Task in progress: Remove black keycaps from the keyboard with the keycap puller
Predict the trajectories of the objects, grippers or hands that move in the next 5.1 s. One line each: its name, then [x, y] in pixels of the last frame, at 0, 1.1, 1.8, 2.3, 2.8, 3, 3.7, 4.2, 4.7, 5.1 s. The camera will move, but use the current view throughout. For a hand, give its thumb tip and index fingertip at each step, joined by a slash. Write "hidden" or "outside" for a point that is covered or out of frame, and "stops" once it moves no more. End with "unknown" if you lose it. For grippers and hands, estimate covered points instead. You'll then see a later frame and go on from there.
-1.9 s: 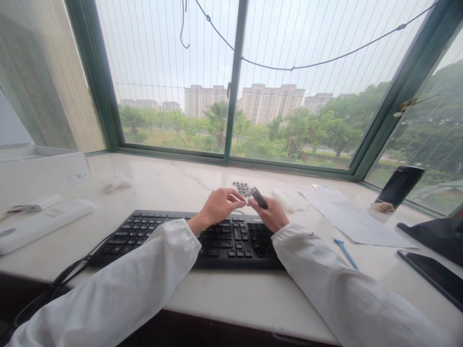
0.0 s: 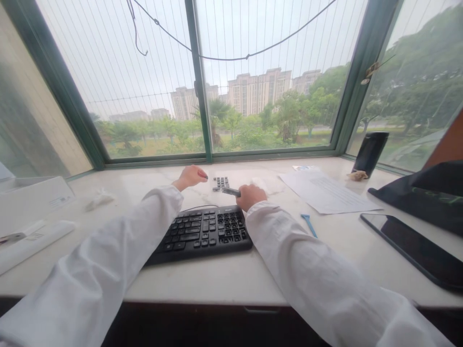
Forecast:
dark gray keycap puller: [233, 193] [235, 192] [234, 192] [235, 188] [251, 172] [249, 176] [237, 187] [235, 189] [230, 193] [231, 193]
left hand: [207, 181]/[206, 178] [215, 183]/[213, 180] [215, 183]/[213, 180] [215, 179]/[213, 177] [220, 205]/[219, 204] [218, 225]/[220, 221] [218, 229]/[222, 225] stops
right hand: [239, 197]/[241, 197] [241, 196]/[242, 196] [241, 197]/[242, 197] [238, 192]/[241, 195] [239, 171]/[245, 185] [235, 174]/[244, 191] [223, 186]/[232, 202] [221, 188]/[230, 205] [213, 193]/[225, 211] [215, 192]/[225, 210]

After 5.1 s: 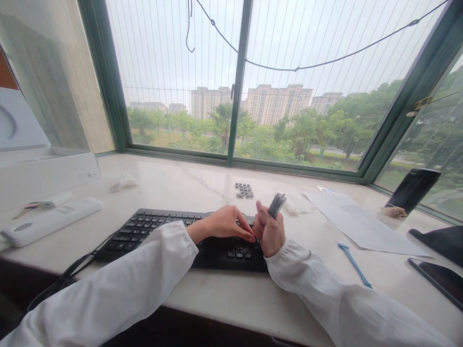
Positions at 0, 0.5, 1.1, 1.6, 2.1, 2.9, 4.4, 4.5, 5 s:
dark gray keycap puller: [276, 206] [264, 213] [263, 229] [260, 203] [256, 208] [259, 201] [269, 197] stops
black keycap: hidden hidden hidden [248, 211] [245, 211] [243, 210] [238, 185] stops
left hand: [255, 241]/[253, 237] [254, 241]/[251, 238] [251, 238]/[244, 236] [250, 212]/[248, 212] [247, 211]/[246, 210] [249, 215]/[245, 210] [237, 191]/[236, 187] [238, 191]/[236, 187] [239, 187]/[240, 188]
right hand: [258, 201]/[264, 223] [248, 208]/[255, 228] [242, 220]/[257, 241] [251, 204]/[256, 215] [248, 207]/[254, 217] [261, 207]/[260, 210] [276, 204]/[275, 205] stops

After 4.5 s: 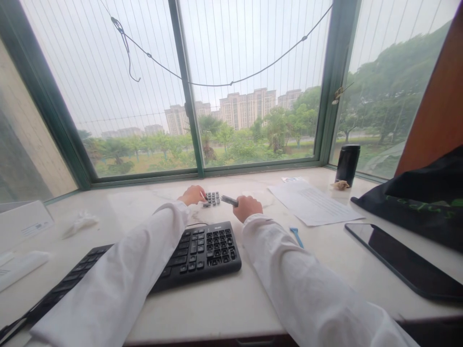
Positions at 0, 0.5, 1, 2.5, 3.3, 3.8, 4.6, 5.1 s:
dark gray keycap puller: [231, 200] [231, 202] [230, 202] [230, 203] [231, 202] [230, 202] [236, 188] [226, 204]
left hand: [206, 202]/[205, 199] [206, 198]/[209, 198] [205, 198]/[207, 199] [206, 200]/[206, 199] [205, 201]/[205, 199] [205, 201]/[206, 199] [208, 222]/[208, 222] [209, 261]/[212, 251]
right hand: [237, 206]/[238, 207] [236, 207]/[238, 208] [236, 207]/[238, 209] [237, 208]/[238, 209] [236, 208]/[238, 209] [236, 208]/[238, 209] [225, 191]/[230, 205] [210, 206]/[221, 222]

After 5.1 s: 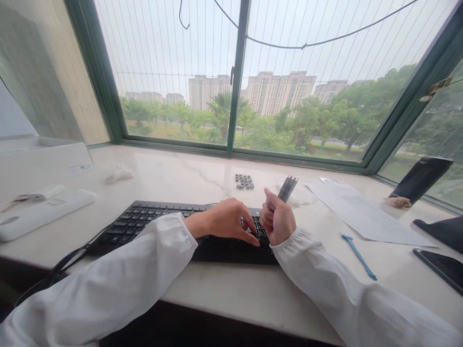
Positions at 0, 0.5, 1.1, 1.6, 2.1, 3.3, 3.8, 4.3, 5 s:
dark gray keycap puller: [286, 191] [285, 195] [279, 200] [275, 205] [273, 208] [270, 209] [268, 213] [269, 211] [265, 219]
right hand: [264, 189]/[275, 210] [264, 193]/[274, 212] [258, 196]/[268, 220] [253, 202]/[261, 228] [251, 205]/[256, 228] [249, 206]/[255, 229] [248, 209]/[252, 230] [249, 208]/[252, 229] [244, 212]/[253, 233]

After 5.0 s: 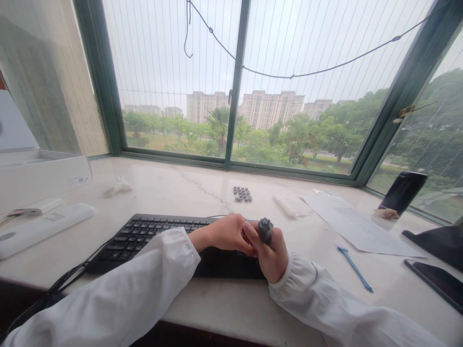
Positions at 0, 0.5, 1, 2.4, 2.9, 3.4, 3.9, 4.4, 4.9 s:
dark gray keycap puller: [265, 231] [264, 232] [285, 227] [255, 213] [258, 211] [262, 207] [261, 208] [261, 208] [267, 201]
black keycap: hidden hidden [258, 252] [243, 211] [246, 213] [247, 211] stops
left hand: [254, 254]/[250, 247] [254, 255]/[250, 248] [257, 255]/[254, 248] [244, 213]/[243, 211] [247, 217]/[246, 210] [248, 213]/[247, 209] stops
right hand: [245, 225]/[254, 246] [244, 226]/[253, 246] [258, 217]/[269, 239] [248, 214]/[251, 218] [249, 211]/[251, 217] [252, 208]/[250, 209] [250, 209]/[247, 208] [250, 209]/[248, 209] [257, 201]/[257, 204]

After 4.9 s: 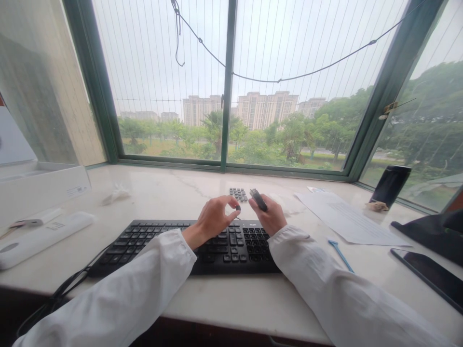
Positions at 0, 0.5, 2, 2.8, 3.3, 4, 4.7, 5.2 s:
dark gray keycap puller: [259, 200] [265, 199] [263, 199] [262, 200] [261, 199] [263, 199] [281, 188] [281, 190]
black keycap: [238, 208] [232, 204] [230, 195] [230, 195] [229, 195] hidden hidden hidden
left hand: [239, 210]/[238, 207] [233, 207]/[232, 204] [231, 197]/[230, 195] [232, 197]/[230, 195] [230, 196]/[230, 194] [230, 191]/[230, 190] [241, 219]/[237, 222] [237, 223]/[234, 225]
right hand: [250, 201]/[251, 203] [262, 199]/[264, 203] [265, 202]/[263, 205] [264, 202]/[264, 206] [264, 202]/[264, 206] [265, 202]/[264, 206] [269, 186]/[272, 201] [266, 187]/[274, 204]

